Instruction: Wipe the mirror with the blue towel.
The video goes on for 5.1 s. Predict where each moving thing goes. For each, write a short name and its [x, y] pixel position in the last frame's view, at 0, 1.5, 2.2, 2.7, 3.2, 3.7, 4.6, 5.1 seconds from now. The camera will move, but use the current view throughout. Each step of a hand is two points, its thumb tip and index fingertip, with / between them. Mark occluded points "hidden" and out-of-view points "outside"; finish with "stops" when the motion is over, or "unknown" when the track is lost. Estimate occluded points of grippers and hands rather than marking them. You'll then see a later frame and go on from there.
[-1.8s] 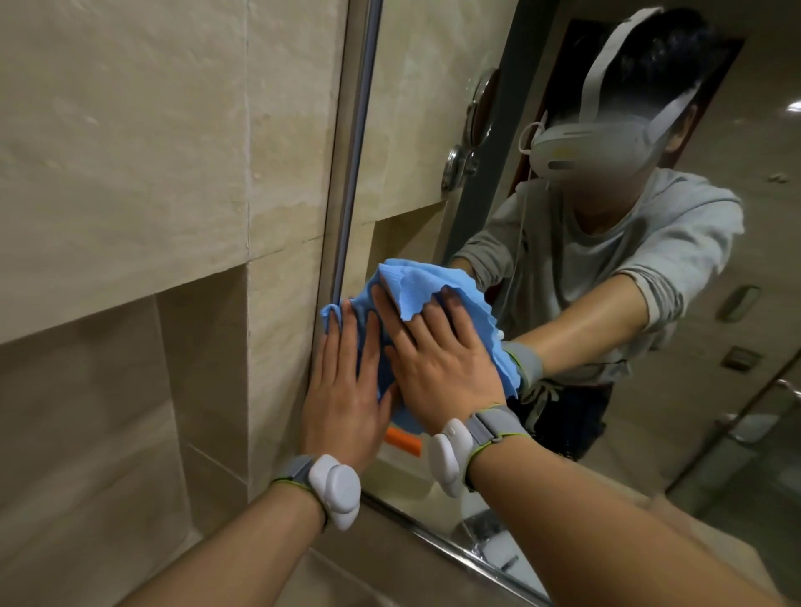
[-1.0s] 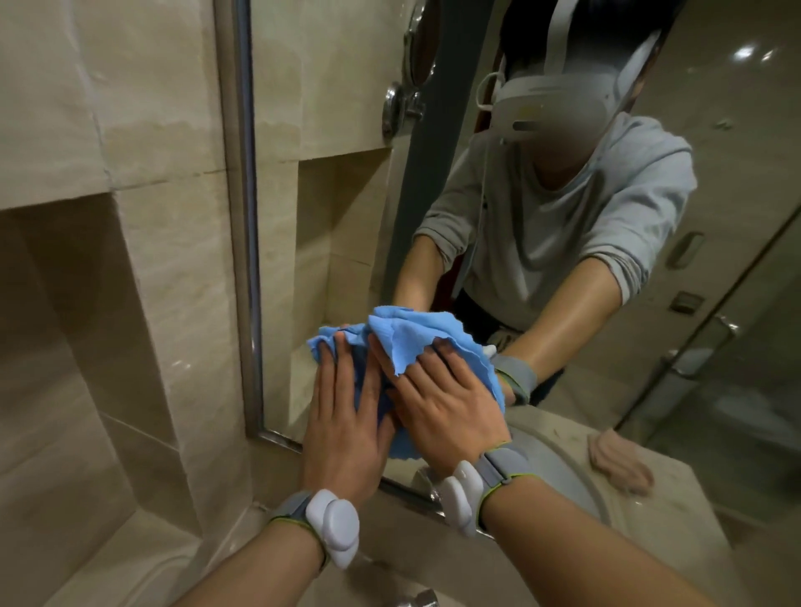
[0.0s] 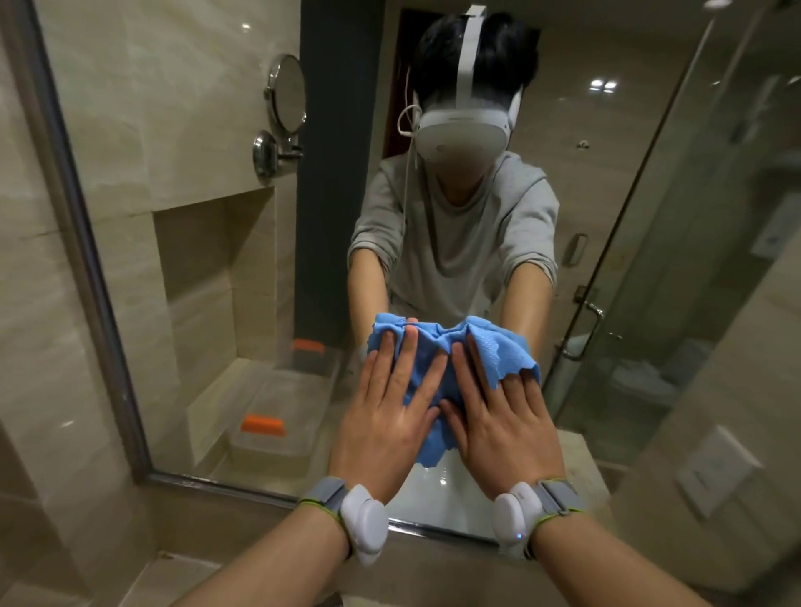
blue towel: [451, 369] outside outside [692, 550] [590, 531] [443, 503] [227, 453] [160, 436]
left hand: [436, 402]/[434, 345] [725, 478]/[767, 441] [732, 538]/[769, 516] [627, 539]/[666, 521] [529, 513]/[562, 495] [400, 494]/[433, 475] [221, 467]/[222, 430] [137, 470]/[144, 431]
right hand: [450, 395]/[466, 341] [732, 494]/[798, 447] [694, 553]/[781, 535] [603, 564]/[678, 538] [540, 543]/[598, 503] [443, 513]/[461, 466] [264, 469]/[249, 428] [166, 461]/[153, 429]

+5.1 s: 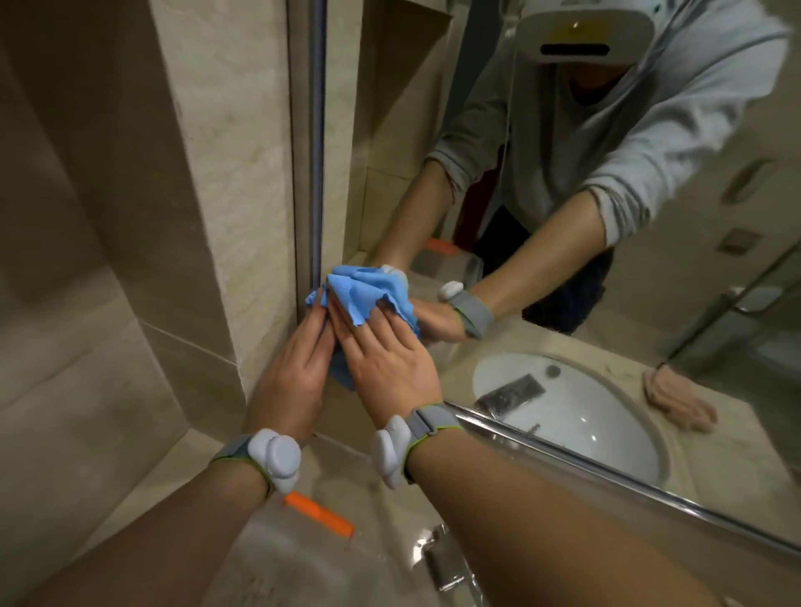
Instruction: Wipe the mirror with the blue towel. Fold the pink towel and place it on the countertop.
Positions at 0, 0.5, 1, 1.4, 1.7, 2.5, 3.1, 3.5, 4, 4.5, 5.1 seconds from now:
blue towel: [360, 313] [546, 490] outside outside outside outside stops
left hand: [319, 347]/[326, 306] [496, 456]/[515, 432] outside outside outside outside outside outside outside outside outside
right hand: [356, 344]/[340, 304] [581, 486]/[562, 428] outside outside outside outside outside outside outside outside outside

